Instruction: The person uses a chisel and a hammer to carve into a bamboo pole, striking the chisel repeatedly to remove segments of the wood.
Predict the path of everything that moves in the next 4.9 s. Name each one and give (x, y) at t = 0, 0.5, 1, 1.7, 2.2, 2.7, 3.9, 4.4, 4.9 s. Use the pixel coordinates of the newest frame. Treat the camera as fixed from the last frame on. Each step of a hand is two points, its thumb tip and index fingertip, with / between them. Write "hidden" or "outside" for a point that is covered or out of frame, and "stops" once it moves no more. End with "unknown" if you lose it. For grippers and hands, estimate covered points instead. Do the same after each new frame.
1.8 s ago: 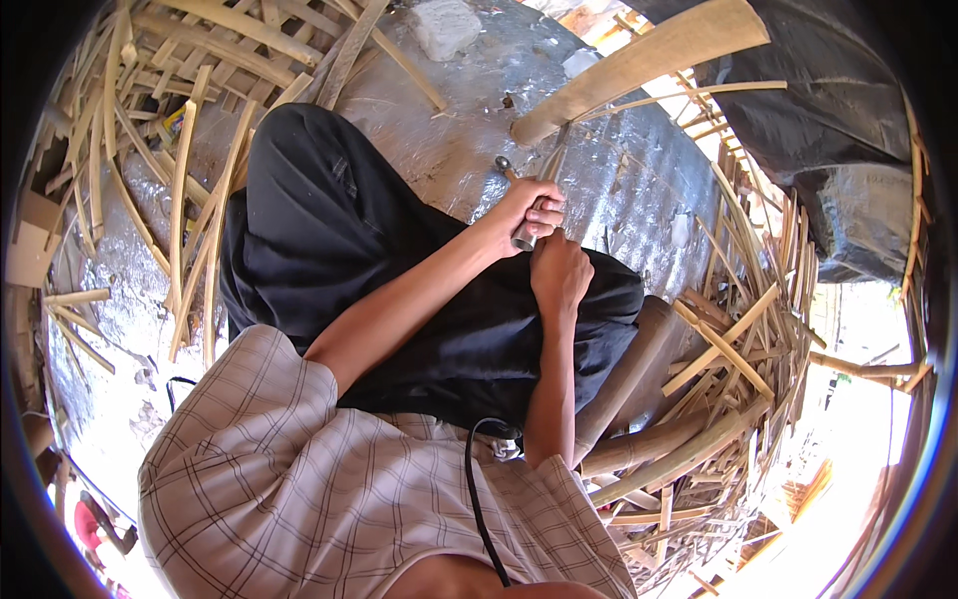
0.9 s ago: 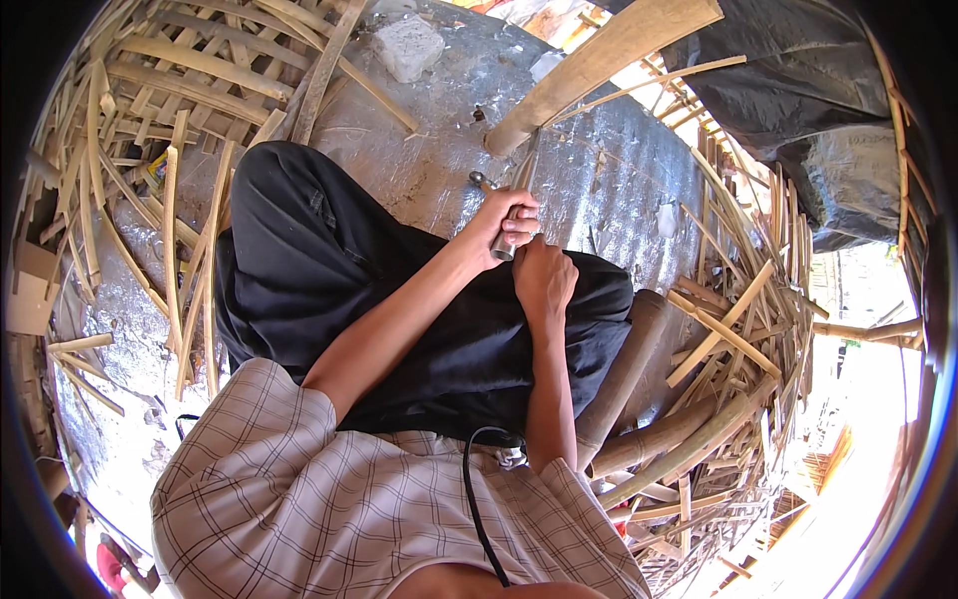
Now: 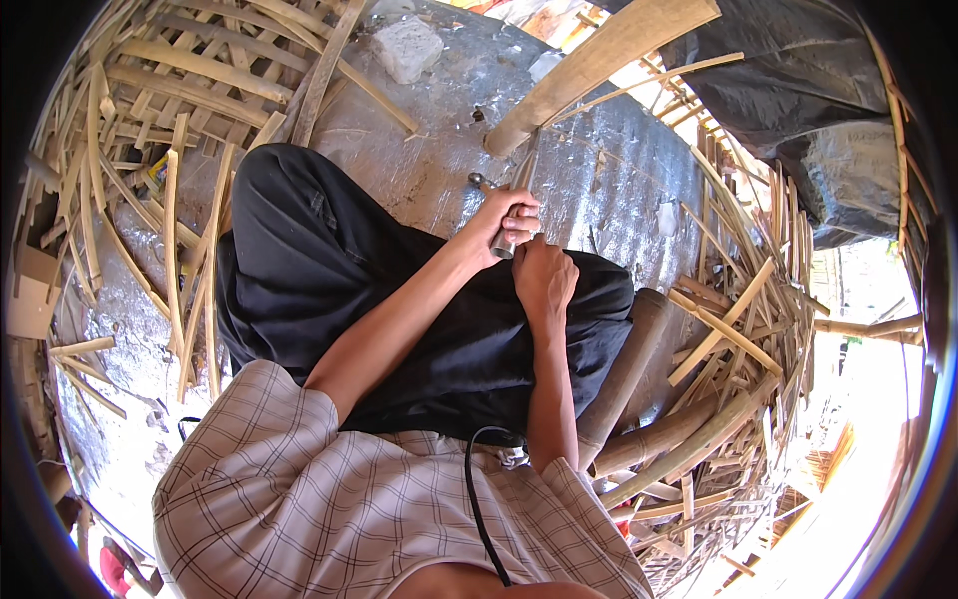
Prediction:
metal chisel: (518, 195) (515, 184) (515, 171) (518, 192) (506, 153) (494, 138) (502, 105) (466, 93) (449, 92)
short split bamboo pole: (591, 63) (581, 56) (594, 101) (540, 155) (507, 176) (496, 157) stops
left hand: (537, 199)/(523, 205) (535, 184)/(518, 191) (539, 172)/(530, 180) (536, 173)/(526, 180) (503, 128)/(524, 139) (504, 128)/(482, 137) (535, 118)/(511, 116) (503, 74)/(485, 79) (477, 72)/(465, 71)

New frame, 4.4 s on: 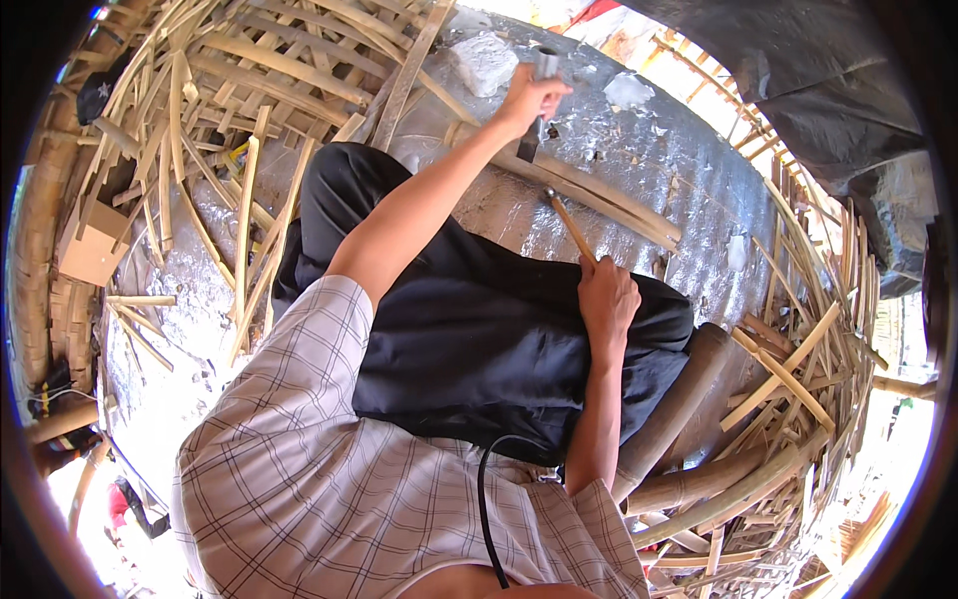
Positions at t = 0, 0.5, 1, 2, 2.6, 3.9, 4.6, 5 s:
metal chisel: (536, 108) (520, 106) (553, 113) (550, 110) (555, 112) stops
wooden-handled hammer: (575, 232) (580, 228) (630, 137) (603, 169) (598, 171) (602, 180) (641, 146) (610, 179)
left hand: (571, 91)/(554, 94) (547, 88)/(535, 86) (579, 116)/(564, 123) (579, 118)/(563, 123) (584, 119)/(566, 104) stops
right hand: (587, 259)/(601, 277) (597, 256)/(606, 277) (639, 199)/(627, 239) (614, 226)/(605, 260) (602, 234)/(606, 251) (603, 242)/(612, 246) (648, 220)/(642, 254) (622, 227)/(632, 247)

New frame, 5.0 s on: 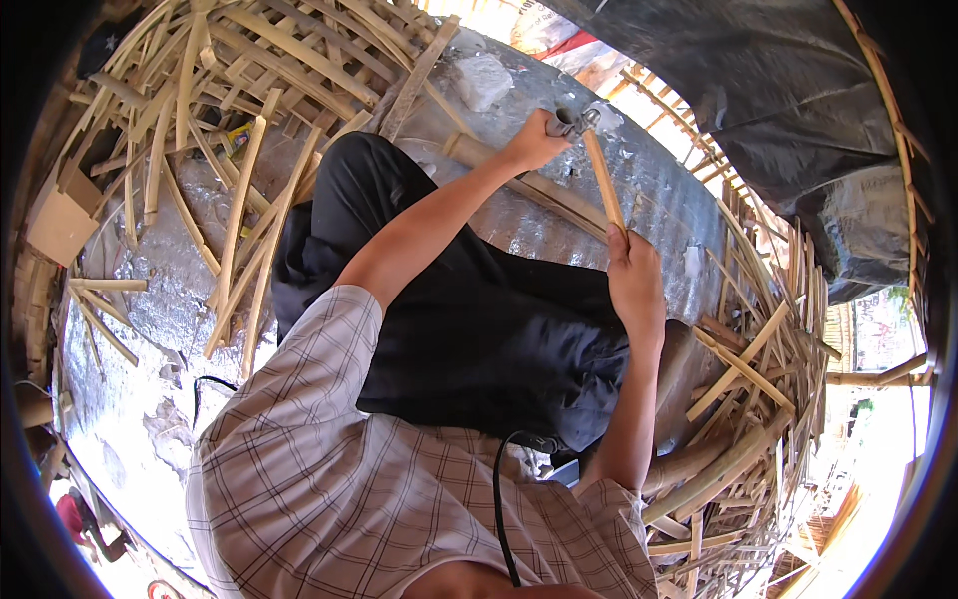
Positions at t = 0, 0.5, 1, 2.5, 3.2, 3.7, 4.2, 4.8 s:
metal chisel: (549, 132) (547, 134) (547, 136) (554, 150) (565, 146) (563, 145) (562, 149) (570, 153)
wooden-handled hammer: (606, 186) (609, 181) (696, 151) (583, 203) (720, 201) (595, 198) (591, 202) (628, 203)
left hand: (570, 139)/(553, 123) (570, 141)/(554, 145) (570, 143)/(554, 146) (582, 162)/(569, 157) (575, 159)/(559, 156) (579, 161)/(567, 159) stops
right hand: (616, 224)/(620, 243) (618, 216)/(620, 232) (664, 215)/(649, 238) (575, 239)/(578, 259) (657, 226)/(640, 250) (593, 232)/(595, 253) (586, 236)/(592, 244) (612, 231)/(607, 254)

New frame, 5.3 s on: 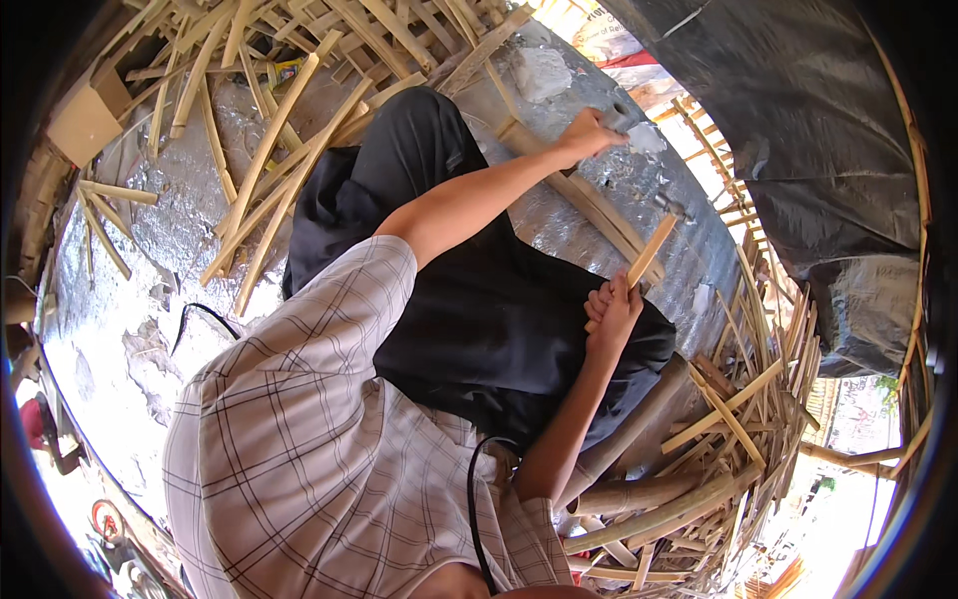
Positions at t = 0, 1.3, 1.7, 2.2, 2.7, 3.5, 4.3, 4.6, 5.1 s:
metal chisel: (599, 132) (590, 110) (567, 141) (553, 142) (559, 149) (557, 141) stops
wooden-handled hammer: (644, 261) (631, 269) (625, 273) (624, 269) (624, 269) (605, 231) (606, 235) (605, 232) (594, 215)
short split bamboo pole: (585, 198) (641, 189) (598, 195) (589, 195) stops
left hand: (630, 141)/(613, 142) (573, 73)/(559, 84) (553, 101)/(542, 107) (533, 101)/(531, 109) (543, 162)/(531, 158) (578, 173)/(568, 167) (611, 186)/(585, 181) (616, 179)/(588, 186) (606, 158)/(591, 169)
right hand: (623, 268)/(616, 288) (608, 273)/(608, 292) (605, 274)/(606, 290) (601, 272)/(603, 286) (600, 275)/(601, 290) (590, 244)/(587, 261) (601, 238)/(590, 247) (598, 235)/(585, 244) (583, 224)/(567, 241)

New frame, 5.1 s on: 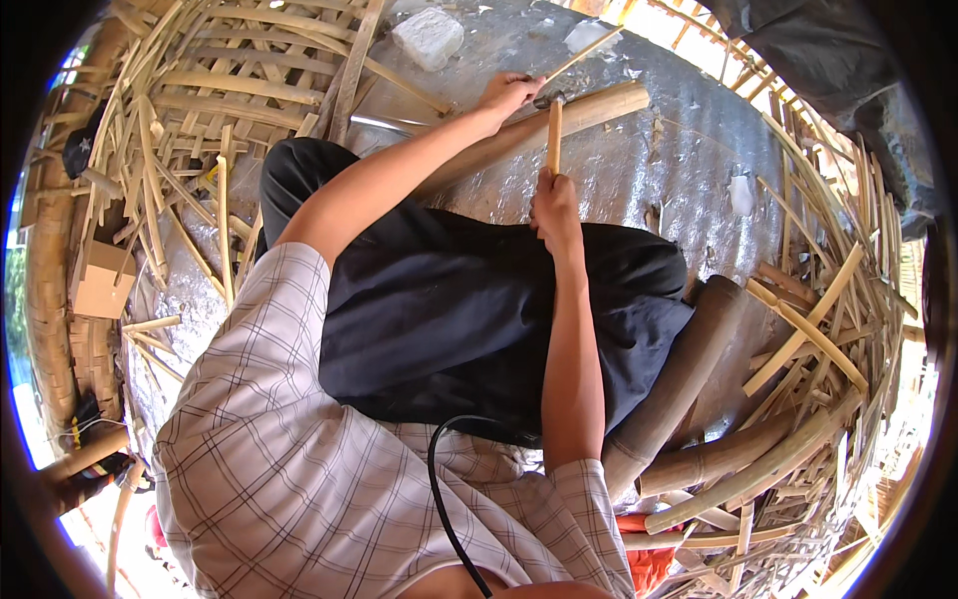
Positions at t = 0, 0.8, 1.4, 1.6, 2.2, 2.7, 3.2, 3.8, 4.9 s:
short split bamboo pole: (527, 133) (527, 133) (527, 133) (527, 133) (527, 133) (527, 133) (527, 133) (522, 138) (476, 91)
left hand: (545, 80)/(533, 101) (535, 64)/(535, 78) (494, 35)/(494, 50) (470, 28)/(472, 43) (376, 31)/(385, 40) (330, 42)/(342, 50) (504, 27)/(503, 40) (465, 13)/(466, 23) (423, 17)/(438, 26)
right hand: (545, 167)/(537, 194) (545, 169)/(545, 195) (548, 168)/(549, 198) (548, 168)/(549, 198) (547, 168)/(549, 200) (548, 167)/(550, 198) (546, 170)/(548, 196) (544, 163)/(538, 182) (478, 152)/(496, 138)

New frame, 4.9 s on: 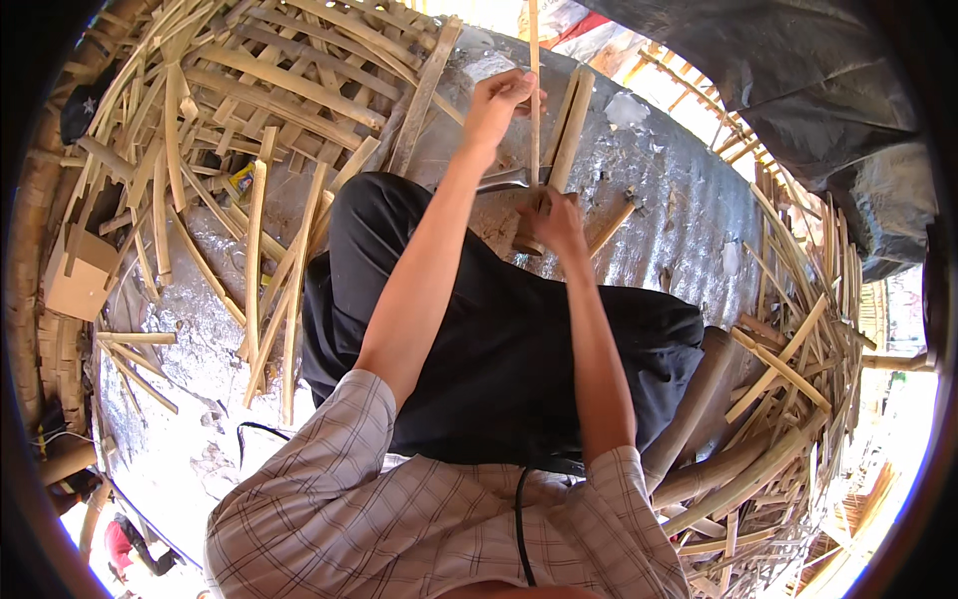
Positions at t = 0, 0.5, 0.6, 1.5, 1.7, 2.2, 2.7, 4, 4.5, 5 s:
metal chisel: (506, 178) (512, 196) (522, 196) (569, 203) (592, 203) (534, 169) (516, 169) (554, 210) (552, 202) (570, 185)
short split bamboo pole: (560, 157) (571, 156) (575, 153) (584, 143) (619, 138) (651, 146) (522, 134) (516, 155) (502, 149) (496, 73)
left hand: (532, 75)/(536, 86) (526, 208)/(511, 208) (526, 207)/(516, 206) (577, 221)/(565, 212) (590, 221)/(581, 215) (527, 186)/(522, 184) (518, 191)/(511, 186) (514, 171)/(511, 183) (497, 113)/(485, 124) (518, 57)/(463, 49)
right hand: (529, 205)/(543, 194) (561, 214)/(570, 207) (565, 215)/(575, 207) (605, 235)/(631, 220) (658, 239)/(677, 224) (664, 243)/(673, 234) (557, 215)/(562, 207) (510, 231)/(506, 223) (524, 229)/(523, 227) (545, 205)/(542, 218)

